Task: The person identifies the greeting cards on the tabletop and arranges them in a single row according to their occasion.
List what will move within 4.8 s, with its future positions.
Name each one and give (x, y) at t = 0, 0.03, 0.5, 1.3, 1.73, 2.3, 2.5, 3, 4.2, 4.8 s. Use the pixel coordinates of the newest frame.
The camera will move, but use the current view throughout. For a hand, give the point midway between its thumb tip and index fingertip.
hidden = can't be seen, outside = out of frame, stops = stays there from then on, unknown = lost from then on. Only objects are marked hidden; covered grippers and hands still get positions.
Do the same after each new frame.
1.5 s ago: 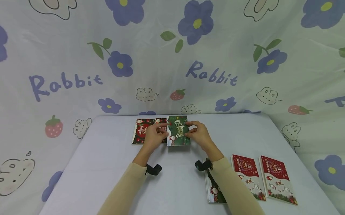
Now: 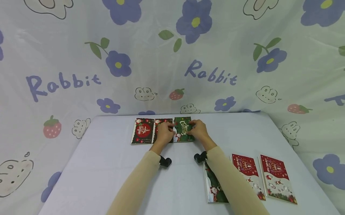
left hand: (169, 129) (169, 129) (169, 130) (169, 131) (169, 130) (174, 128) (179, 131) (197, 147) (201, 164) (200, 158)
right hand: (183, 129) (183, 129) (182, 129) (183, 129) (183, 129) (185, 128) (190, 130) (209, 140) (216, 156) (217, 156)

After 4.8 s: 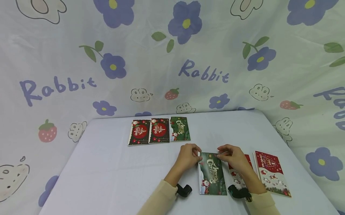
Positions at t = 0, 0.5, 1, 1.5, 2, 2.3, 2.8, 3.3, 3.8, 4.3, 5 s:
green Christmas card: (212, 173) (212, 171) (215, 164) (216, 160) (212, 156) (209, 151) (206, 149) (206, 149) (205, 143) (202, 128) (200, 126)
left hand: (196, 156) (197, 155) (201, 153) (203, 159) (200, 155) (196, 151) (193, 149) (193, 149) (191, 143) (187, 129) (186, 127)
right hand: (213, 154) (212, 154) (218, 147) (222, 145) (219, 143) (214, 146) (210, 150) (210, 150) (209, 143) (204, 127) (200, 125)

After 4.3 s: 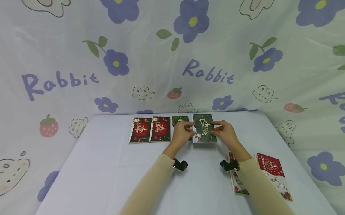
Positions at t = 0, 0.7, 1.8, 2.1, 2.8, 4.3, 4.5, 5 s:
left hand: (189, 129) (188, 126) (187, 128) (187, 128) (189, 128) (206, 137) (211, 141) (224, 153)
right hand: (206, 127) (202, 125) (201, 127) (201, 127) (201, 127) (216, 131) (223, 135) (237, 147)

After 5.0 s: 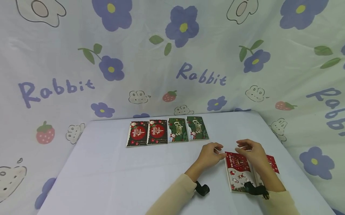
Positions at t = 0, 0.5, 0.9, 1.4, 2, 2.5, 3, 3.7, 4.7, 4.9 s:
red and white Christmas card: (239, 172) (239, 172) (240, 171) (240, 171) (241, 171) (240, 171) (239, 171) (238, 162) (232, 154) (229, 151)
left hand: (220, 152) (223, 156) (224, 157) (223, 159) (224, 158) (223, 157) (222, 157) (223, 160) (217, 153) (214, 151)
right hand: (232, 146) (238, 151) (239, 153) (240, 154) (241, 153) (240, 154) (239, 156) (239, 147) (235, 144) (232, 146)

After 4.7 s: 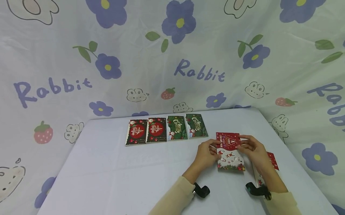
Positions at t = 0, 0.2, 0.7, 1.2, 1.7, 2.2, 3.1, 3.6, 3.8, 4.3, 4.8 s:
red and white Christmas card: (230, 152) (227, 149) (223, 148) (220, 144) (218, 136) (217, 127) (215, 123) stops
left hand: (216, 151) (213, 149) (209, 148) (206, 144) (204, 137) (202, 129) (202, 126) (203, 127) stops
right hand: (234, 141) (231, 144) (227, 148) (225, 144) (222, 135) (220, 127) (217, 122) (216, 123) stops

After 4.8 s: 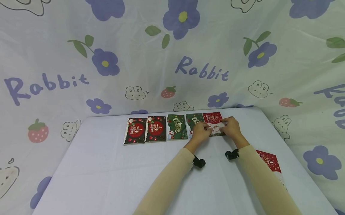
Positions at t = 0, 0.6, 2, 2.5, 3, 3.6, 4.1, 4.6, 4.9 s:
red and white Christmas card: (272, 166) (272, 166) (272, 166) (272, 166) (272, 166) (271, 173) stops
left hand: (206, 128) (207, 128) (225, 133) (241, 145) (252, 159) (254, 163) (254, 164) (254, 162) (252, 159)
right hand: (217, 125) (217, 125) (235, 126) (259, 139) (267, 147) (272, 154) (272, 155) (270, 156) (270, 156)

